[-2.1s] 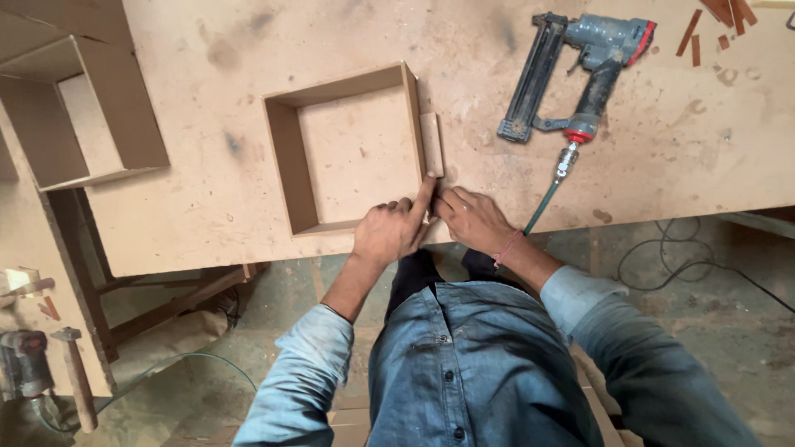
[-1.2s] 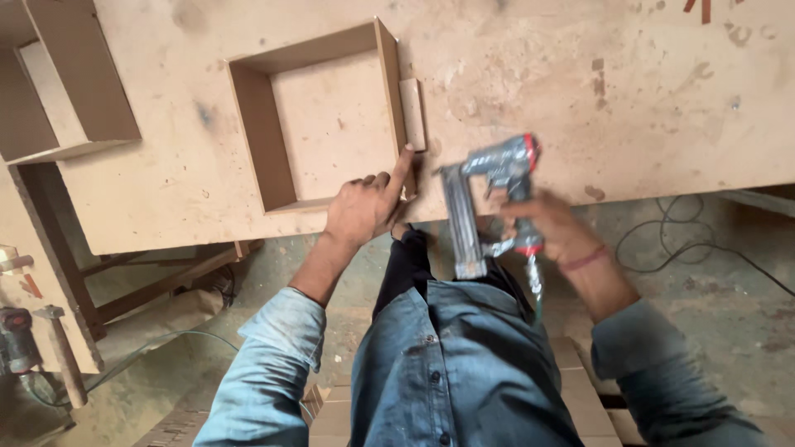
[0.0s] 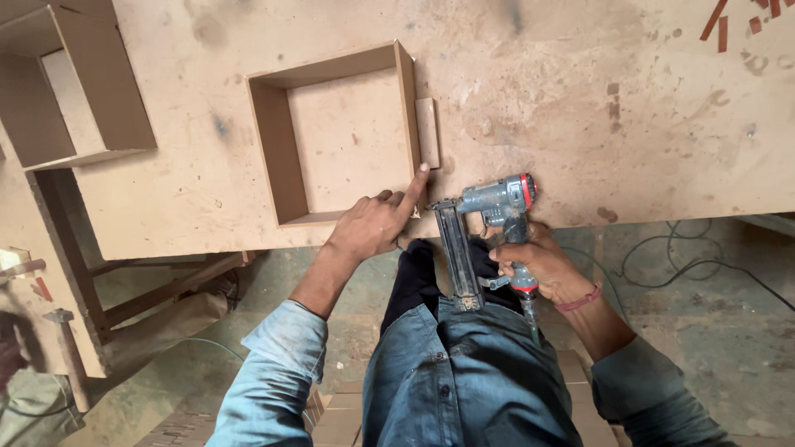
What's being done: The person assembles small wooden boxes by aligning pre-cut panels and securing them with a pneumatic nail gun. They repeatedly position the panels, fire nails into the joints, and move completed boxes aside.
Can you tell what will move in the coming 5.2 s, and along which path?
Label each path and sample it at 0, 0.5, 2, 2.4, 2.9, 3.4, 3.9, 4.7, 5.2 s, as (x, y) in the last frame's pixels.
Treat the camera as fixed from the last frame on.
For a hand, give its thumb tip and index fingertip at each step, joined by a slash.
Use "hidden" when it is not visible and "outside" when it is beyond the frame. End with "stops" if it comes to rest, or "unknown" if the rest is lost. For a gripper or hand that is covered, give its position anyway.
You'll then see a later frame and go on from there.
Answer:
grey and red pneumatic nail gun: (489, 228) (489, 233) (448, 258) (450, 260) (449, 267) (448, 273) (461, 275) (509, 54) (487, 37)
left hand: (397, 233)/(419, 166) (399, 233)/(419, 164) (433, 239)/(423, 250) (434, 242)/(424, 247) (431, 249)/(421, 249) (428, 257)/(417, 262) (412, 251)/(403, 210) (421, 55)/(367, 40) (416, 60)/(400, 67)
right hand: (494, 257)/(489, 237) (494, 265)/(490, 245) (456, 306)/(460, 253) (460, 309)/(466, 255) (459, 316)/(466, 264) (463, 324)/(467, 266) (499, 316)/(497, 247) (515, 96)/(514, 99) (496, 83)/(489, 84)

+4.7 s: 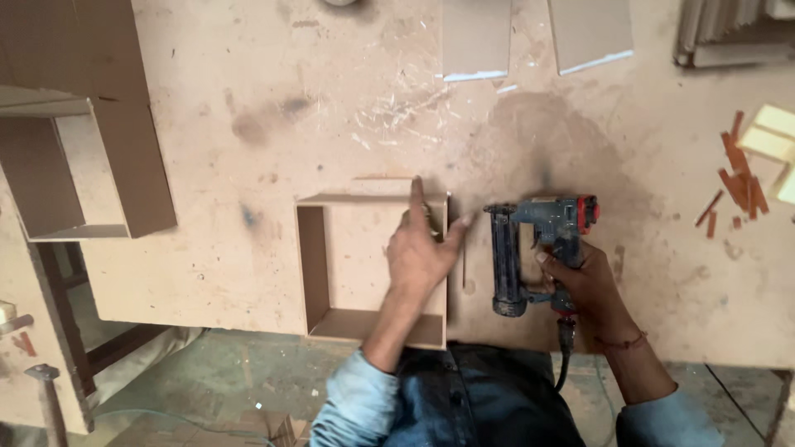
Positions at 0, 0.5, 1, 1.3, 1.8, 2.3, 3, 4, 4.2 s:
grey and red pneumatic nail gun: (544, 242) (518, 221) (508, 230) (512, 237) (591, 245) (598, 258) (610, 256) (591, 272) (591, 272)
left hand: (464, 221)/(410, 186) (451, 202)/(434, 199) (451, 203)/(438, 201) (457, 200)/(436, 195) (538, 282)/(514, 265) (533, 319)/(518, 302) (544, 324)/(533, 306) (550, 328)/(541, 316) (549, 326)/(539, 314)
right hand: (540, 260)/(538, 255) (522, 235)/(514, 227) (510, 252)/(506, 242) (512, 258)/(511, 255) (599, 267)/(590, 245) (712, 259)/(700, 259) (793, 266)/(793, 252) (612, 233)/(590, 217) (612, 234)/(593, 214)

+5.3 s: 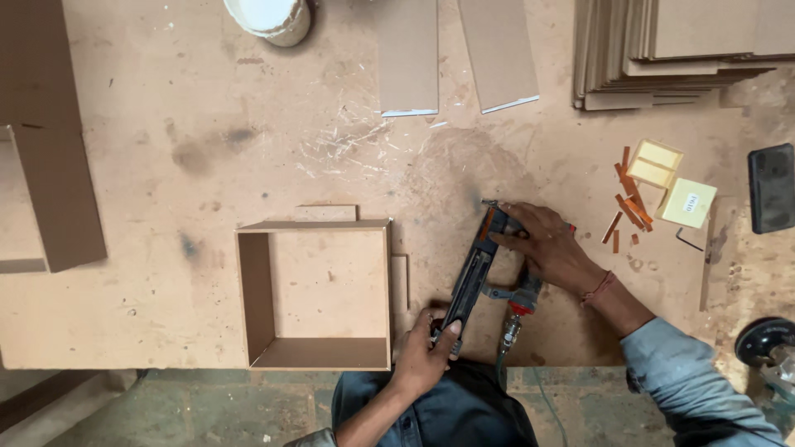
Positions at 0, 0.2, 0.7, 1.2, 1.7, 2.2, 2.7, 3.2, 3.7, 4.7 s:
grey and red pneumatic nail gun: (497, 264) (497, 263) (499, 260) (504, 256) (519, 245) (515, 213) (455, 235) (447, 249) (451, 258) (440, 167)
left hand: (458, 324)/(452, 320) (459, 322)/(453, 318) (458, 315)/(443, 293) (467, 300)/(447, 274) (485, 272)/(470, 251) (448, 252)/(424, 227) (391, 215)/(375, 213) (389, 222)/(371, 216) (387, 240)/(358, 220) (399, 221)/(356, 202)
right hand: (532, 254)/(492, 234) (532, 257)/(491, 234) (531, 254)/(488, 237) (527, 243)/(495, 224) (534, 234)/(517, 190) (520, 230)/(507, 221) (462, 256)/(452, 245) (452, 269)/(446, 259) (454, 280)/(452, 271) (457, 165)/(450, 169)

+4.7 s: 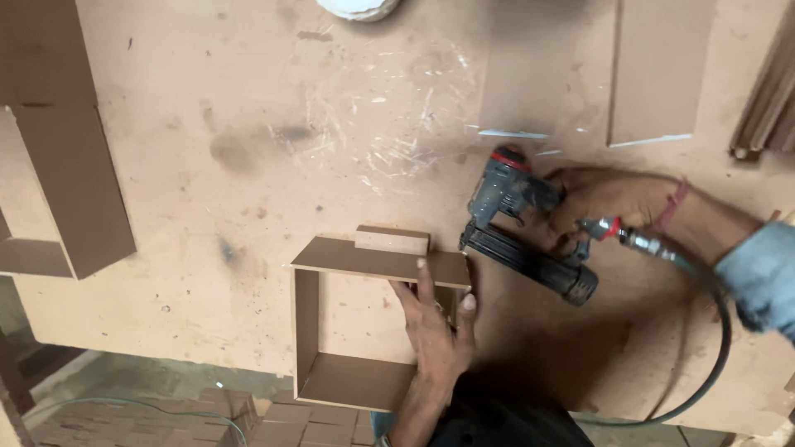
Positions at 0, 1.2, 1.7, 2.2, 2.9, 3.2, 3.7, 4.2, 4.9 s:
grey and red pneumatic nail gun: (524, 221) (516, 216) (531, 226) (579, 248) (569, 250) (435, 192) (359, 194) (364, 202) (369, 206)
left hand: (467, 297)/(416, 258) (465, 302)/(419, 264) (479, 306)/(416, 262) (319, 293)/(288, 263) (314, 253)/(323, 234) (309, 259)/(312, 242) (308, 256)/(309, 246) (296, 255)/(269, 233) (267, 263)/(253, 240)
right hand: (549, 229)/(535, 224) (557, 228)/(529, 223) (570, 240)/(551, 228) (602, 291)/(586, 258) (573, 291)/(584, 252) (454, 226)/(454, 206) (364, 203)/(366, 195) (377, 212)/(381, 206) (381, 226)/(395, 213)

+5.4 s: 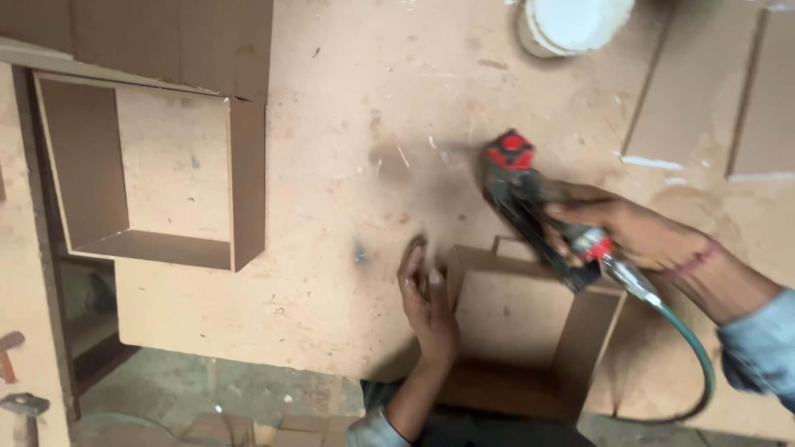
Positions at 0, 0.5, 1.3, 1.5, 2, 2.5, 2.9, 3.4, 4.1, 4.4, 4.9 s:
grey and red pneumatic nail gun: (537, 205) (421, 292) (413, 281) (413, 282) (413, 281) (413, 287) (416, 296) (414, 318) outside outside (441, 423)
left hand: (434, 270)/(418, 243) (367, 282)/(378, 252) (377, 255)/(404, 243) (377, 253)/(405, 242) (378, 253)/(404, 242) (379, 256)/(404, 249) (379, 261)/(403, 257) (371, 278)/(361, 260) (416, 319)/(458, 312) (442, 339)/(479, 322) (471, 343)/(512, 354)
right hand: (546, 219)/(518, 203) (370, 336)/(429, 288) (368, 304)/(421, 283) (368, 304)/(422, 285) (366, 303)/(421, 284) (364, 309)/(418, 292) (363, 317)/(422, 300) (357, 350)/(433, 326) outside outside (429, 441)/(433, 421)

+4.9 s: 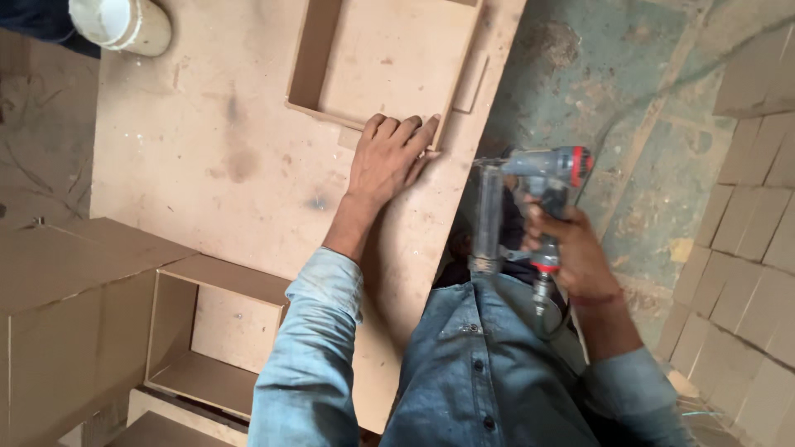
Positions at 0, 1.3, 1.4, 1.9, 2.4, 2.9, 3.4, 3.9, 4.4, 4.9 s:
grey and red pneumatic nail gun: (524, 199) (500, 157) (500, 156) (503, 159) (523, 163) (468, 215) (471, 219) (474, 211) (478, 211) (497, 230)
left hand: (431, 157)/(436, 119) (429, 125)/(456, 86) (428, 125)/(457, 85) (445, 120)/(456, 90) (436, 118)/(445, 93) (445, 211)/(423, 202) (446, 210)/(430, 202) (448, 204)/(433, 196) (448, 203)/(430, 191) (436, 206)/(415, 179)
right hand: (535, 215)/(526, 206) (503, 180)/(491, 167) (502, 181)/(491, 167) (506, 186)/(496, 169) (541, 185)/(515, 170) (452, 265)/(465, 213) (451, 263)/(468, 218) (455, 261)/(471, 215) (458, 262)/(473, 211) (499, 259)/(516, 203)

